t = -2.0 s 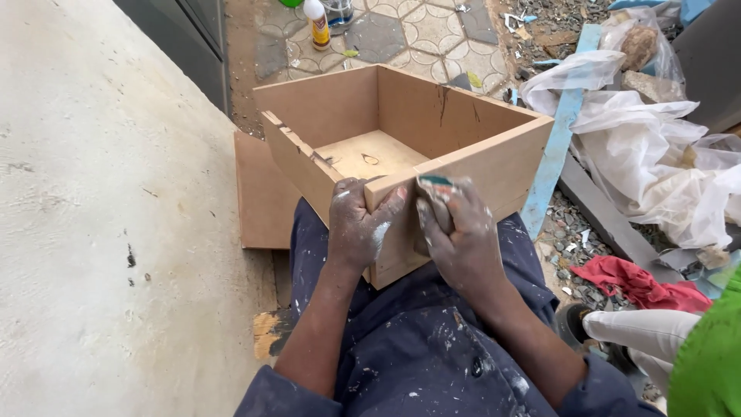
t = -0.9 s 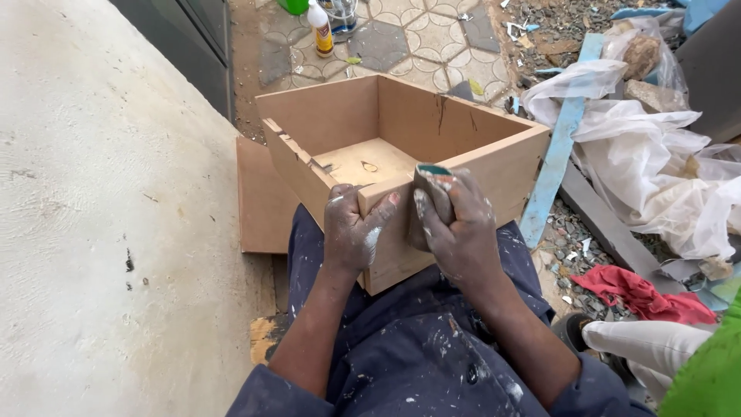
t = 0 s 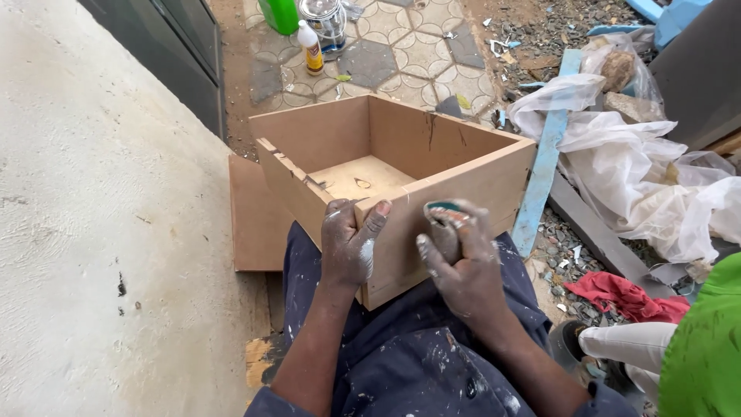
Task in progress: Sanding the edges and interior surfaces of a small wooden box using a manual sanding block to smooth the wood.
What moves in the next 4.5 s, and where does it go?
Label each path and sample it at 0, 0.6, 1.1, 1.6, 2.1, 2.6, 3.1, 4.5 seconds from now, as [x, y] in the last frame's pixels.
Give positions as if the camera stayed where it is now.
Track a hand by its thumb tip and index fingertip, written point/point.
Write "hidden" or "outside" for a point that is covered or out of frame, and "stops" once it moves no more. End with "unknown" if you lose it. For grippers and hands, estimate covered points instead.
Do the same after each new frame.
wooden drawer box: [386, 183] [382, 179] [379, 178] [376, 179] [378, 185] [371, 179] [370, 172] [377, 180]
folded sandpaper: [443, 226] [430, 180] [478, 170] [486, 166] [458, 184] [433, 188] stops
left hand: [385, 206]/[376, 234] [336, 202]/[360, 219] [347, 220]/[379, 224] [363, 210]/[374, 237] [401, 229]/[385, 222] [402, 230]/[383, 239] [396, 232]/[383, 230] [400, 235]/[377, 244]
right hand: [416, 241]/[431, 217] [423, 210]/[433, 206] [496, 205]/[507, 201] [497, 198]/[490, 178] [484, 195]/[468, 175] [468, 192]/[456, 190] [449, 186]/[411, 188] [457, 199]/[445, 182]

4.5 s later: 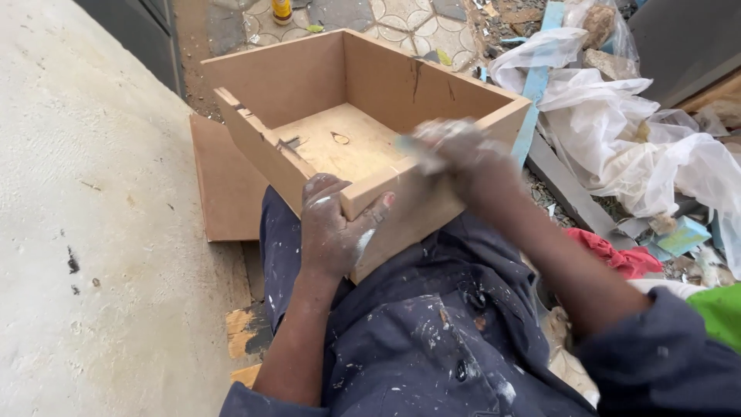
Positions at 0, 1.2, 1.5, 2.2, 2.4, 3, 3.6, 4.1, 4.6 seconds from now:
wooden drawer box: [361, 139] [370, 139] [371, 136] [366, 135] [370, 134] [365, 130] [346, 133] [340, 128] [338, 129]
folded sandpaper: [419, 152] [433, 142] [413, 173] [475, 129] [399, 190] [393, 209] [439, 146] [401, 176] [402, 172]
left hand: [390, 201]/[363, 212] [382, 205]/[366, 200] [386, 208]/[368, 205] [390, 206]/[367, 212] [391, 205]/[369, 208] [386, 208]/[372, 201] [388, 200]/[377, 181] stops
right hand: [447, 159]/[434, 141] [483, 163]/[465, 150] [441, 171]/[407, 163] [488, 148]/[481, 123] [397, 195]/[389, 173] [391, 204]/[379, 198] [452, 142]/[428, 137] [419, 181]/[395, 170] [417, 181]/[397, 170]

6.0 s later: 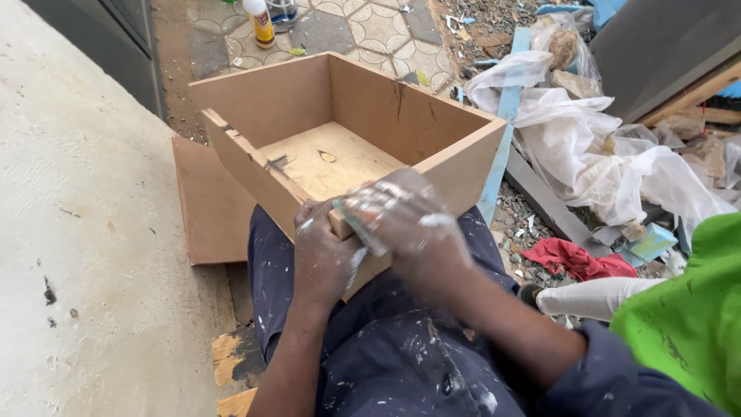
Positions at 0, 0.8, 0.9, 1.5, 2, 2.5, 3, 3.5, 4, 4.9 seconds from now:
wooden drawer box: [345, 159] [351, 157] [357, 154] [355, 156] [368, 151] [351, 164] [349, 158] [356, 154] [349, 149] [362, 143]
folded sandpaper: [361, 229] [454, 144] [407, 184] [418, 172] [462, 135] [473, 123] [495, 141] [473, 200] [472, 194] [488, 173]
left hand: [367, 237]/[360, 209] [354, 205]/[359, 213] [358, 204]/[360, 207] [344, 202]/[316, 170] [361, 209]/[375, 190] [420, 173]/[376, 168] [398, 194]/[369, 198] [464, 160]/[435, 160] [454, 163]/[441, 170] [472, 162]/[445, 161]
right hand: [378, 223]/[349, 216] [487, 174]/[473, 161] [417, 185]/[392, 176] [426, 171]/[399, 155] [481, 141]/[450, 123] [487, 147]/[468, 107] [487, 165]/[485, 119] [466, 213]/[472, 182] [465, 213]/[474, 175] [476, 189]/[490, 154]

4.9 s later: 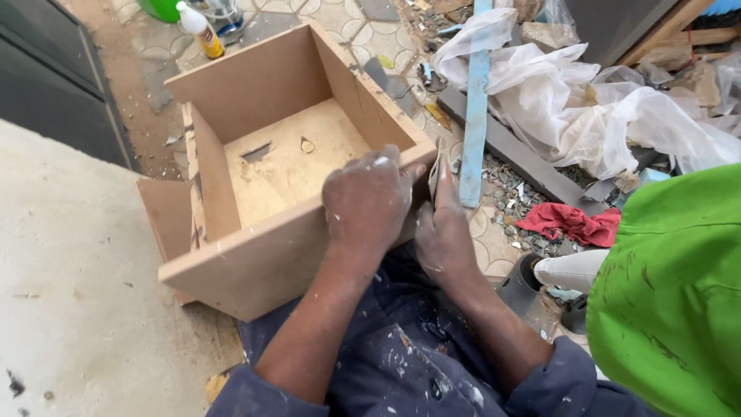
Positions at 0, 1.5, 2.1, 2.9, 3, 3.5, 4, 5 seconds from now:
wooden drawer box: [295, 171] [307, 151] [307, 153] [305, 158] [308, 161] [310, 155] [308, 157] [304, 163]
folded sandpaper: [435, 176] [447, 146] [446, 109] [442, 185] [441, 182] [442, 123] [457, 176] [446, 148]
left hand: [416, 168]/[390, 170] [407, 144]/[411, 149] [406, 142]/[410, 148] [403, 154]/[406, 143] [403, 155]/[406, 145] [405, 143]/[405, 152] stops
right hand: [424, 198]/[436, 154] [446, 162]/[450, 115] [452, 123]/[449, 72] [445, 175]/[431, 155] [449, 175]/[436, 158] [420, 126]/[461, 71] [427, 186]/[450, 152] [417, 162]/[431, 128]

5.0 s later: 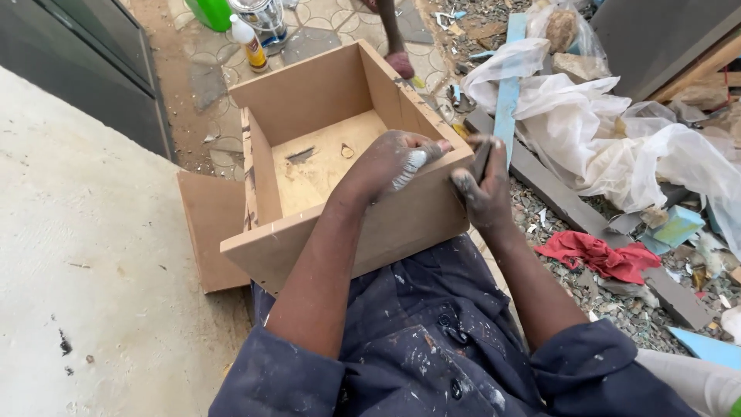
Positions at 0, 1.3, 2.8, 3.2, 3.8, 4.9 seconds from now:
wooden drawer box: [343, 166] [325, 163] [336, 165] stops
folded sandpaper: [479, 161] [458, 130] [466, 217] [466, 218] [468, 216] [461, 180]
left hand: [443, 148]/[440, 166] [421, 130]/[425, 159] [435, 163]/[437, 154] [437, 160]/[437, 151] [432, 160]/[433, 152] [425, 178]/[427, 170]
right hand: [451, 173]/[465, 142] [423, 146]/[453, 97] [456, 223]/[454, 215] [464, 198]/[458, 180] [463, 227]/[461, 216] [467, 203]/[464, 199]

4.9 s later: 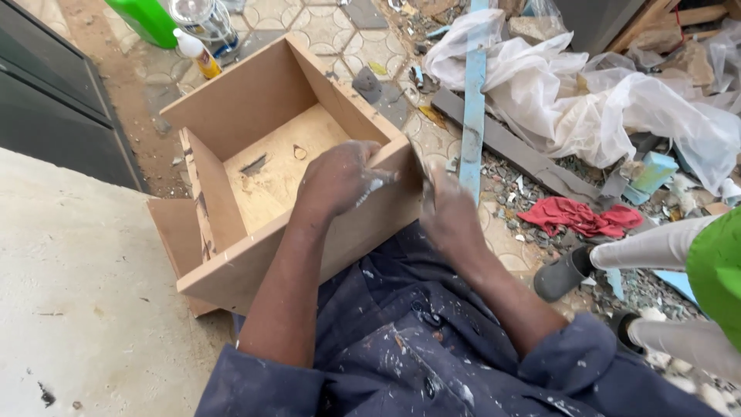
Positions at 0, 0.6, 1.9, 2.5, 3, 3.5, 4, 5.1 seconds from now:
wooden drawer box: [292, 171] [293, 179] [284, 176] [279, 160] [276, 162] [278, 171] [281, 167] [280, 175]
folded sandpaper: [420, 169] [409, 232] [406, 222] [398, 190] [402, 187] [421, 197] [415, 166] [420, 173]
left hand: [380, 174]/[383, 165] [369, 168]/[362, 160] [366, 196]/[333, 164] [368, 198]/[345, 168] [368, 198]/[345, 168] [383, 184]/[359, 161] [390, 190]/[365, 169] [382, 195]/[364, 169]
right hand: [428, 191]/[427, 187] [418, 236]/[411, 232] [403, 232]/[409, 232] [399, 217]/[408, 219] [394, 207]/[407, 208] [419, 207]/[424, 209] [416, 180]/[417, 179] [425, 178]/[418, 187]

